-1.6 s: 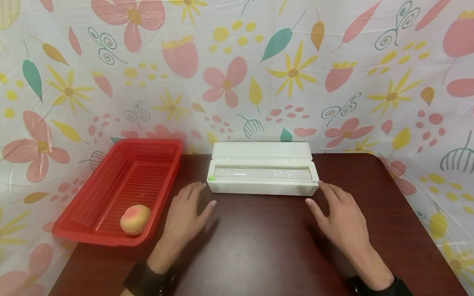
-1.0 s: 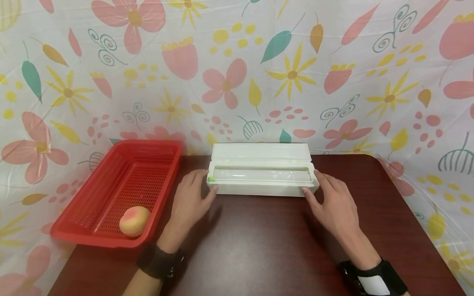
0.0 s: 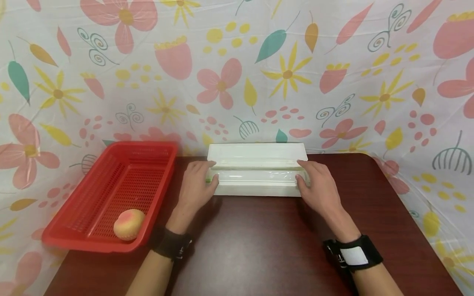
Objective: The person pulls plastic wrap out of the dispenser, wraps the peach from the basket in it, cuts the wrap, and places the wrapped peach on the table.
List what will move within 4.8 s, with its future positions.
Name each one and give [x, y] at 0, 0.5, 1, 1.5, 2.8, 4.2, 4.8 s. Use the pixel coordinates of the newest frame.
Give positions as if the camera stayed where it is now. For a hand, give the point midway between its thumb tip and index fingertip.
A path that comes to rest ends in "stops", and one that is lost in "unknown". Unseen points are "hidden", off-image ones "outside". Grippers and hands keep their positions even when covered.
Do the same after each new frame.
right hand: [305, 170] [302, 170] [303, 173] [304, 173] [306, 171] [312, 165] [314, 164]

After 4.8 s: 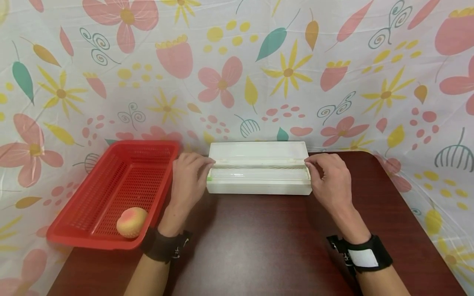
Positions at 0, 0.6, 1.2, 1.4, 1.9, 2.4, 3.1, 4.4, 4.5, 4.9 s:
right hand: [315, 162] [316, 161] [318, 160] [318, 159] [319, 159] [320, 158] [323, 158] [325, 157] stops

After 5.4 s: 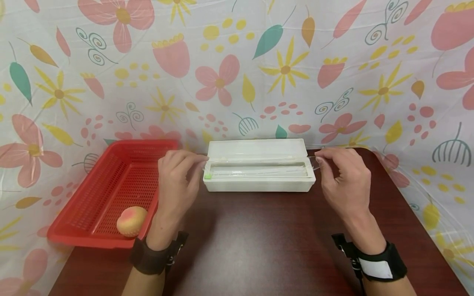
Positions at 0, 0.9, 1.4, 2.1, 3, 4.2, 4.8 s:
right hand: [325, 154] [327, 154] [329, 154] [330, 155] [332, 155] [337, 154] [340, 155]

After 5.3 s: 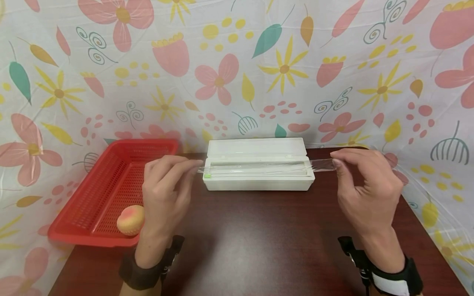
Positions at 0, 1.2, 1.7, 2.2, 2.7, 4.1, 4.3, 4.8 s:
clear plastic wrap: [263, 169] [263, 171] [262, 170] [262, 173] [262, 173] [263, 176] [263, 176] [264, 179]
left hand: [206, 164] [204, 168] [201, 166] [199, 168] [197, 168] [195, 172] [195, 173] [194, 177]
right hand: [343, 154] [347, 157] [349, 157] [350, 161] [355, 160] [362, 165] [364, 166] [367, 170]

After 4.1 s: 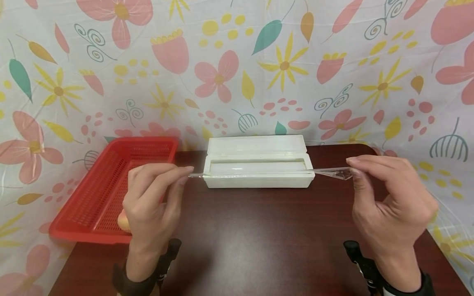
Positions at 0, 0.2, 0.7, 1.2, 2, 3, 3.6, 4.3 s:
clear plastic wrap: [265, 173] [266, 173] [266, 176] [266, 180] [264, 184] [264, 195] [263, 205] [262, 216]
right hand: [364, 161] [366, 163] [369, 166] [368, 179] [366, 187] [365, 206] [357, 225] [352, 247]

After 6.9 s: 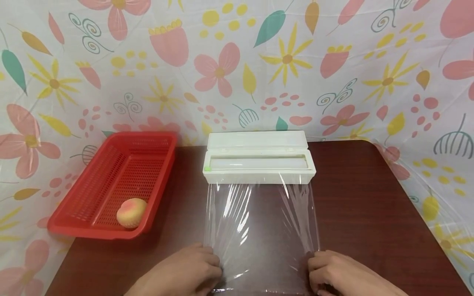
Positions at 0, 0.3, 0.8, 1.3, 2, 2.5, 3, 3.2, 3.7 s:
left hand: [221, 288] [218, 287] [218, 286] [222, 286] [219, 276] [220, 262] [215, 237] [204, 226] [172, 203]
right hand: [331, 293] [329, 293] [326, 292] [324, 293] [315, 282] [314, 265] [318, 242] stops

